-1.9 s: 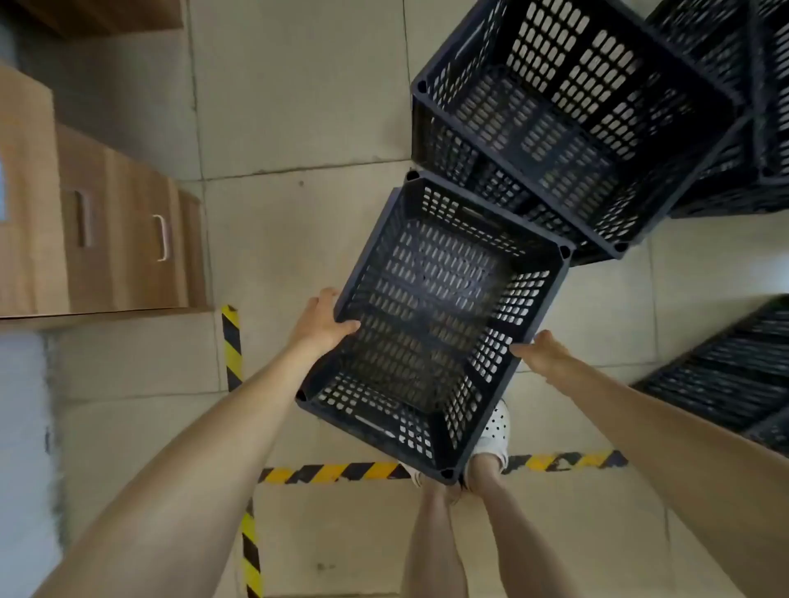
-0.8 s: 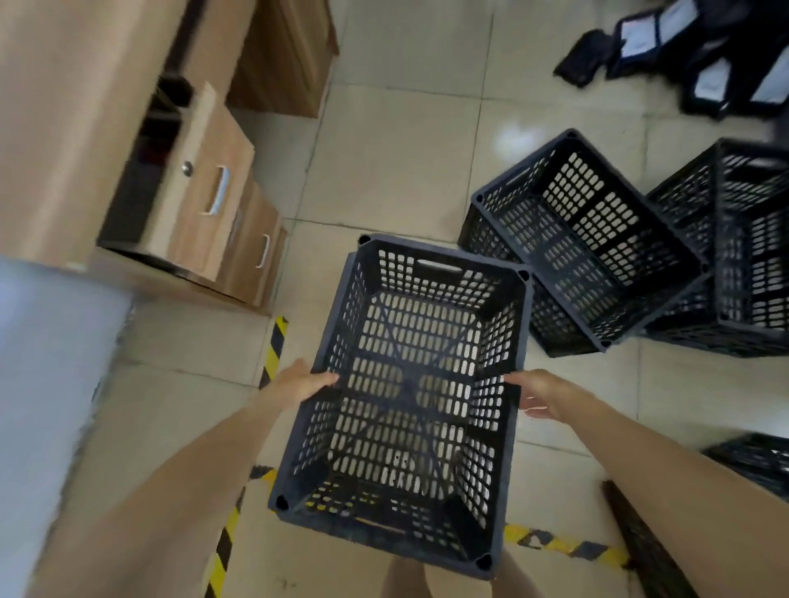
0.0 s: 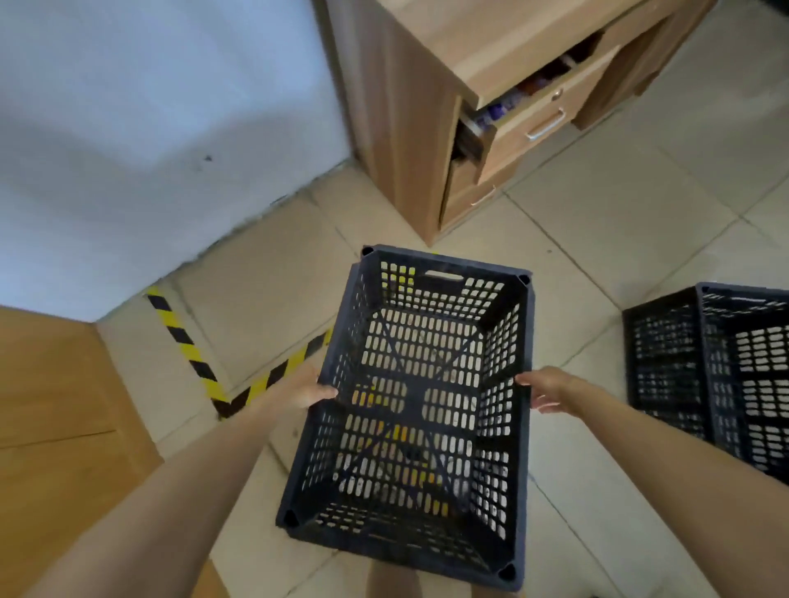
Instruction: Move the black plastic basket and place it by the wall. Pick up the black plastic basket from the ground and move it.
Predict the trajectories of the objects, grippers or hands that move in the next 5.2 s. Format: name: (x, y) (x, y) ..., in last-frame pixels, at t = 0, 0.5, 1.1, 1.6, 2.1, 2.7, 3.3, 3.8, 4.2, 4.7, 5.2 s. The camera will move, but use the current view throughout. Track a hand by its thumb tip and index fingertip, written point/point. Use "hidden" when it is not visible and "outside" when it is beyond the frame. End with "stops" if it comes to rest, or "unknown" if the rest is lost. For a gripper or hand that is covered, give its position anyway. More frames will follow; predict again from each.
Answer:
black plastic basket: (413, 409) (242, 379) (241, 289) (240, 239) (236, 220) (254, 235) (233, 209) (224, 189) (224, 189) (224, 189) hidden
left hand: (337, 389)/(334, 381) (154, 413)/(149, 416) (160, 349)/(146, 339) (171, 287)/(163, 284) (186, 270)/(176, 275) (211, 277)/(202, 283) (195, 218)/(191, 211) (108, 48)/(105, 24) outside outside outside
right hand: (520, 381)/(527, 388) (325, 309)/(334, 320) (296, 224)/(304, 230) (297, 178)/(302, 187) (279, 172)/(276, 172) (294, 191)/(291, 194) (242, 172)/(251, 176) (163, 6)/(169, 5) outside outside outside

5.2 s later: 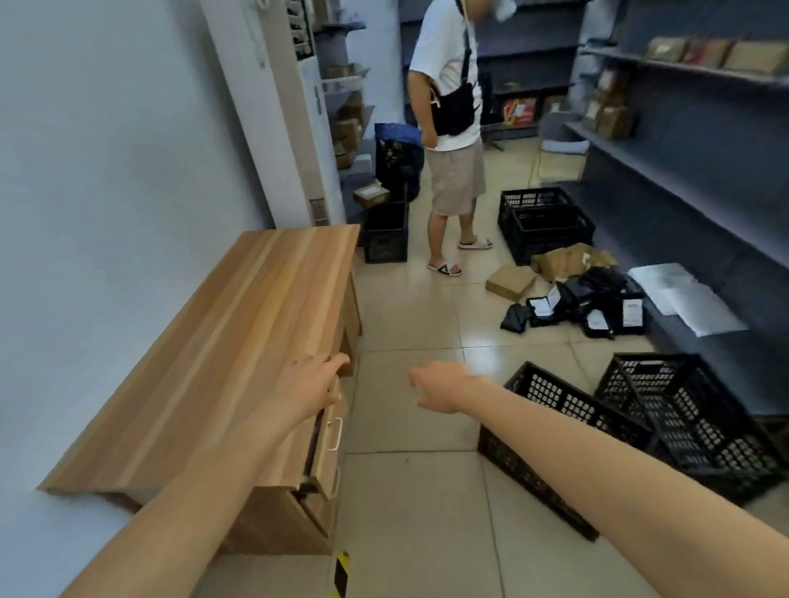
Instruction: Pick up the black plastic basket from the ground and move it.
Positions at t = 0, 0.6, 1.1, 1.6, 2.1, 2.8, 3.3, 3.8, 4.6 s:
black plastic basket: (561, 438) (561, 438) (561, 438) (561, 438) (561, 438) (561, 438) (561, 438) (561, 441) (559, 417)
left hand: (342, 392)/(350, 357) (571, 348)/(583, 328) (575, 295)/(587, 284) (643, 292)/(654, 284) (641, 278)/(658, 275) (571, 333)/(591, 337) (560, 370)/(579, 370) (570, 392)/(583, 388) (585, 370)/(579, 362)
right hand: (421, 395)/(416, 381) (695, 389)/(696, 384) (676, 318)/(679, 319) (751, 339)/(749, 344) (712, 318)/(711, 327) (579, 384)/(576, 387) (565, 431)/(558, 435) (580, 453)/(561, 470) (599, 440)/(581, 455)

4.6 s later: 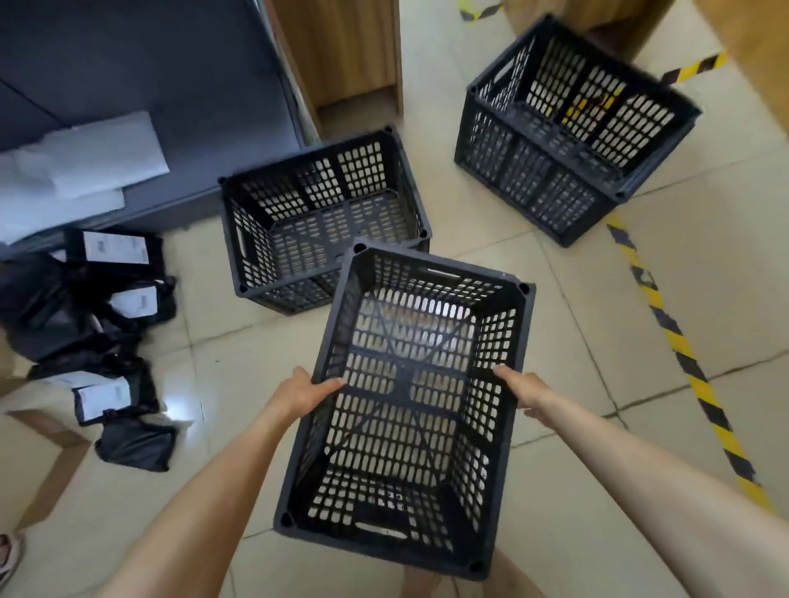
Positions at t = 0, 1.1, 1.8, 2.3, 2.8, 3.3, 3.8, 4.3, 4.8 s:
black plastic basket: (407, 401) (339, 255) (734, 170) outside outside outside outside hidden hidden

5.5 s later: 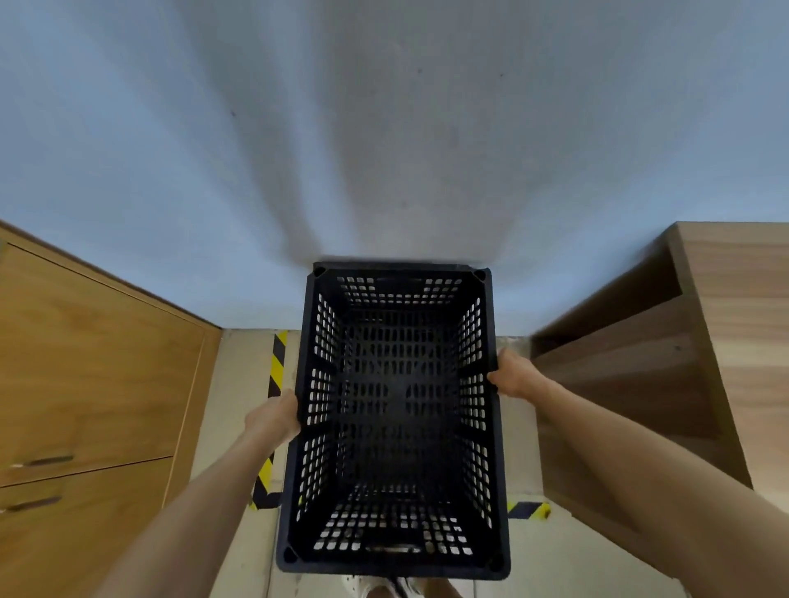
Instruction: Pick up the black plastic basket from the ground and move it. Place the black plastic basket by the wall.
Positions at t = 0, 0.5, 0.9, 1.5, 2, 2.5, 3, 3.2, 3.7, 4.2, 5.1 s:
left hand: (287, 422)/(287, 403) (305, 422)/(290, 393) (301, 416)/(289, 390) (307, 427)/(291, 399) (311, 405)/(287, 378) (404, 235)/(411, 189) (549, 141)/(585, 71) (730, 241)/(785, 157) unknown
right hand: (495, 372)/(491, 372) (487, 369)/(494, 352) (489, 372)/(497, 358) (490, 370)/(497, 362) (483, 375)/(497, 355) (576, 219)/(588, 176) outside outside unknown

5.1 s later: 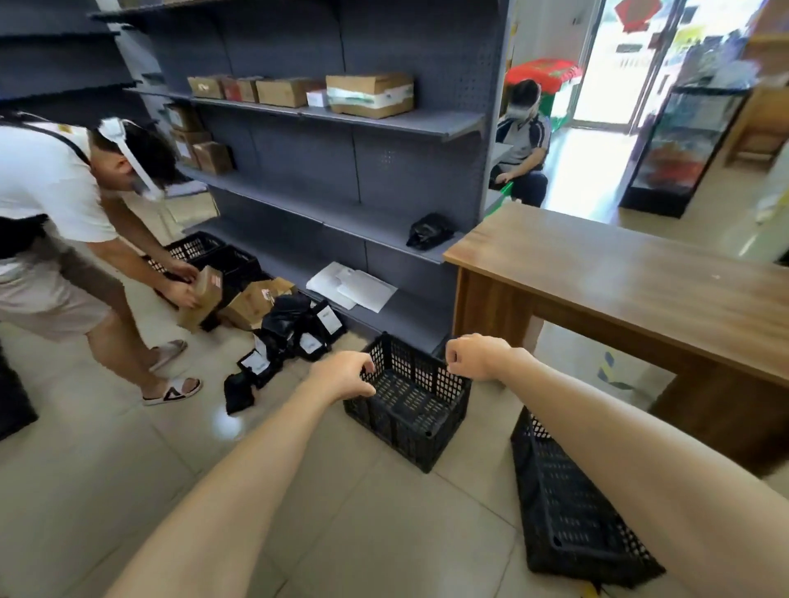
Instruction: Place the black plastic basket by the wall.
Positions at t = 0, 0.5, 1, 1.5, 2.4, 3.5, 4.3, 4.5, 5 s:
black plastic basket: (409, 401) (409, 401) (409, 401) (409, 401) (409, 401) (407, 390) (351, 362) (328, 361) (302, 405)
left hand: (375, 390)/(372, 371) (438, 310)/(436, 299) (417, 306)/(417, 300) (382, 286)/(382, 281) (387, 324)/(375, 325) (388, 389)/(377, 403) (306, 357)/(297, 369) (281, 363)/(271, 378) (260, 416)/(247, 449)
right hand: (448, 366)/(452, 365) (510, 304)/(514, 307) (474, 294)/(473, 300) (427, 266)/(428, 271) (419, 299)/(420, 304) (426, 352)/(428, 355) (374, 306)/(374, 312) (346, 295)/(347, 302) (291, 323)/(289, 328)

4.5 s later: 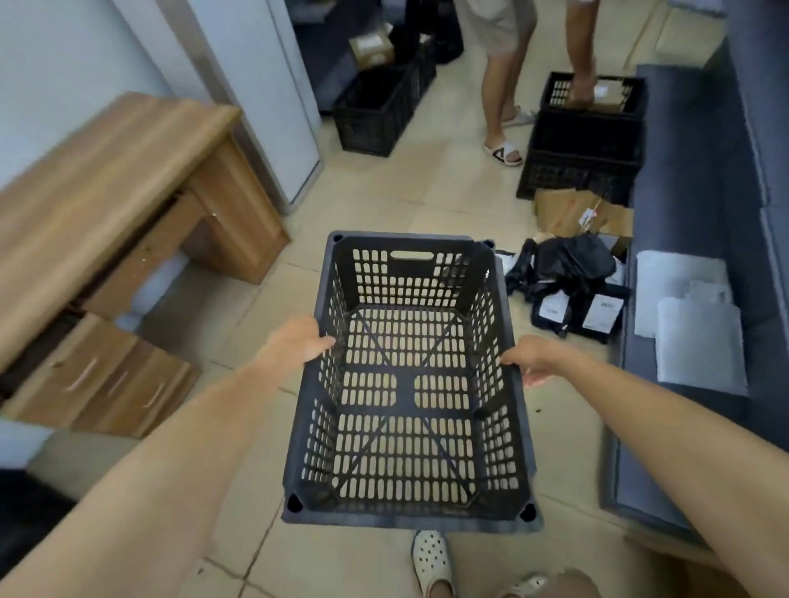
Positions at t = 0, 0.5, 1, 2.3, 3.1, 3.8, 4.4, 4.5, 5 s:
black plastic basket: (409, 382) (322, 386) (245, 479) outside outside outside outside outside outside
left hand: (334, 338)/(316, 336) (208, 370)/(179, 376) (92, 550)/(54, 594) outside outside outside outside outside outside
right hand: (505, 366)/(505, 370) (387, 316)/(400, 313) (272, 359)/(285, 351) outside outside outside outside outside outside

